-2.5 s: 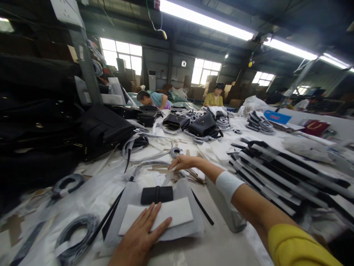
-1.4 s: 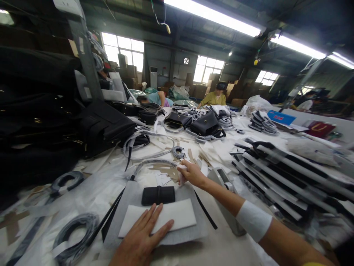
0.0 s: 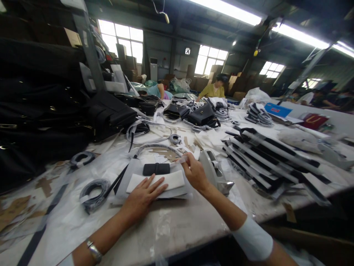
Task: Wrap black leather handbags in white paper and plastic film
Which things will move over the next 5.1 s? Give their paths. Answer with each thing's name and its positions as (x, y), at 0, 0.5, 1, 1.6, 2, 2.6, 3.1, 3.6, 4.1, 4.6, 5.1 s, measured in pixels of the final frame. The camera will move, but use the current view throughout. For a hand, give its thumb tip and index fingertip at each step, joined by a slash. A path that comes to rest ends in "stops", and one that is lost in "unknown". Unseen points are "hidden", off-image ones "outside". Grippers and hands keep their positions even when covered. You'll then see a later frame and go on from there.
translucent plastic film strip: (180, 163) (172, 151) (183, 152) (172, 179) (172, 186) (174, 197) (174, 197) (174, 198) (174, 189) (175, 193) (174, 185)
left hand: (151, 194)/(168, 186) (148, 194)/(168, 185) (147, 195)/(168, 185) (150, 194)/(169, 186) (150, 194)/(167, 186) (148, 195)/(171, 189) (148, 195)/(171, 188) (150, 194)/(171, 188) (166, 201)/(173, 189) (163, 194)/(175, 189) (163, 194)/(174, 188)
right hand: (182, 160)/(180, 159) (175, 133)/(173, 136) (180, 148)/(180, 155) (169, 168)/(172, 171) (177, 201)/(167, 198) (193, 213)/(190, 206) (193, 239)/(186, 247) (182, 197)/(174, 191) (182, 196)/(175, 193) (182, 194)/(176, 190) (176, 194)/(173, 188)

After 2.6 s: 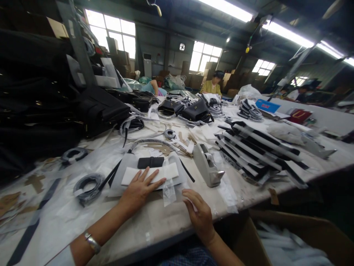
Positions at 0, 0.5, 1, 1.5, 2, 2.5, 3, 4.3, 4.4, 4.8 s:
translucent plastic film strip: (168, 186) (168, 186) (168, 187) (168, 179) (169, 183) (168, 175) stops
left hand: (143, 186)/(165, 179) (143, 186)/(165, 179) (145, 185)/(165, 179) (160, 190)/(167, 179) (158, 185)/(169, 179) (158, 184)/(168, 179) (163, 182)/(166, 175) (166, 188)/(168, 178) (164, 186)/(167, 178) (160, 188)/(168, 181)
right hand: (185, 199)/(183, 193) (186, 221)/(180, 228) (175, 186)/(167, 180) (176, 185)/(168, 182) (175, 183)/(170, 180) (170, 184)/(167, 178) (169, 182)/(168, 179) (172, 183)/(171, 183) (172, 183)/(171, 184) (175, 184)/(171, 182)

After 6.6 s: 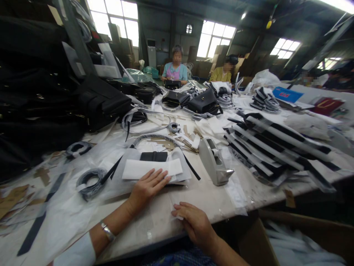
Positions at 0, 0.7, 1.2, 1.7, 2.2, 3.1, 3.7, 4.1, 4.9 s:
left hand: (161, 184)/(171, 178) (162, 187)/(169, 183) (159, 185)/(167, 176) (167, 182)/(171, 172) (170, 178)/(172, 175) (169, 178)/(174, 171) stops
right hand: (182, 218)/(172, 215) (174, 175)/(165, 173) (172, 167)/(173, 170) (173, 167)/(174, 169) (173, 164)/(173, 163) (226, 161)/(226, 164) (234, 160)/(232, 161) (234, 177)/(232, 180) (217, 182)/(213, 185)

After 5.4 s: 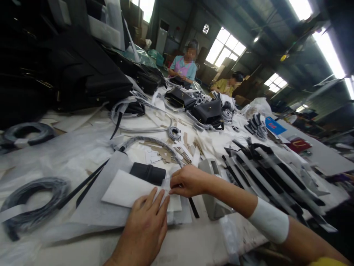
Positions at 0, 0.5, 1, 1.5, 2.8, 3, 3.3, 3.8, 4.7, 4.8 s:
black handbag in white wrapping: (141, 189) (140, 190) (140, 189) (142, 189) (142, 189) (145, 189) (146, 193) (149, 210) (162, 224) (161, 223)
translucent plastic film strip: (168, 194) (169, 196) (169, 196) (168, 193) (167, 196) (169, 195) (172, 195) (178, 214) (187, 222) (187, 221)
left hand: (164, 215)/(171, 197) (169, 215)/(169, 198) (166, 211)/(169, 197) (159, 212)/(170, 197) (162, 213)/(171, 197) (163, 214)/(171, 198) (154, 221)/(165, 203) (123, 228)/(141, 211) (113, 263)/(140, 247) (114, 260)/(139, 244)
right hand: (172, 193)/(174, 191) (163, 189)/(166, 183) (166, 183)/(170, 173) (166, 168)/(168, 167) (166, 173)/(165, 172) (173, 173)/(168, 169) (161, 236)/(167, 198) (181, 241)/(177, 221) (156, 252)/(149, 234) (155, 252)/(147, 234)

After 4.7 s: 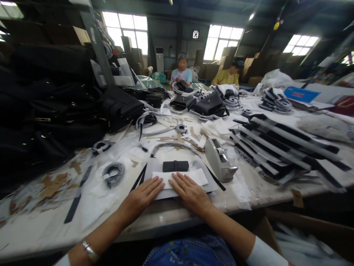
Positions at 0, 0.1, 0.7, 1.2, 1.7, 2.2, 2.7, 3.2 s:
left hand: (153, 193)/(164, 185) (153, 193)/(164, 184) (150, 185)/(162, 179) (140, 181)/(159, 179) (152, 196)/(164, 186) (150, 198)/(162, 188) (150, 197)/(162, 184) (148, 199)/(161, 186)
right hand: (176, 194)/(169, 181) (176, 194)/(168, 181) (175, 197)/(167, 178) (173, 196)/(166, 183) (177, 193)/(168, 181) (171, 191)/(163, 183) (169, 190)/(163, 182) (212, 191)/(208, 183)

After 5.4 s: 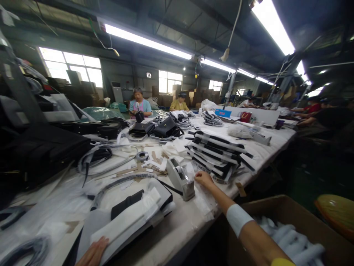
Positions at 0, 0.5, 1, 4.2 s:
black handbag in white wrapping: hidden hidden (115, 210) (133, 230)
translucent plastic film strip: (151, 202) (151, 202) (133, 183) (149, 220)
translucent plastic film strip: hidden (198, 168) (185, 210) (188, 206)

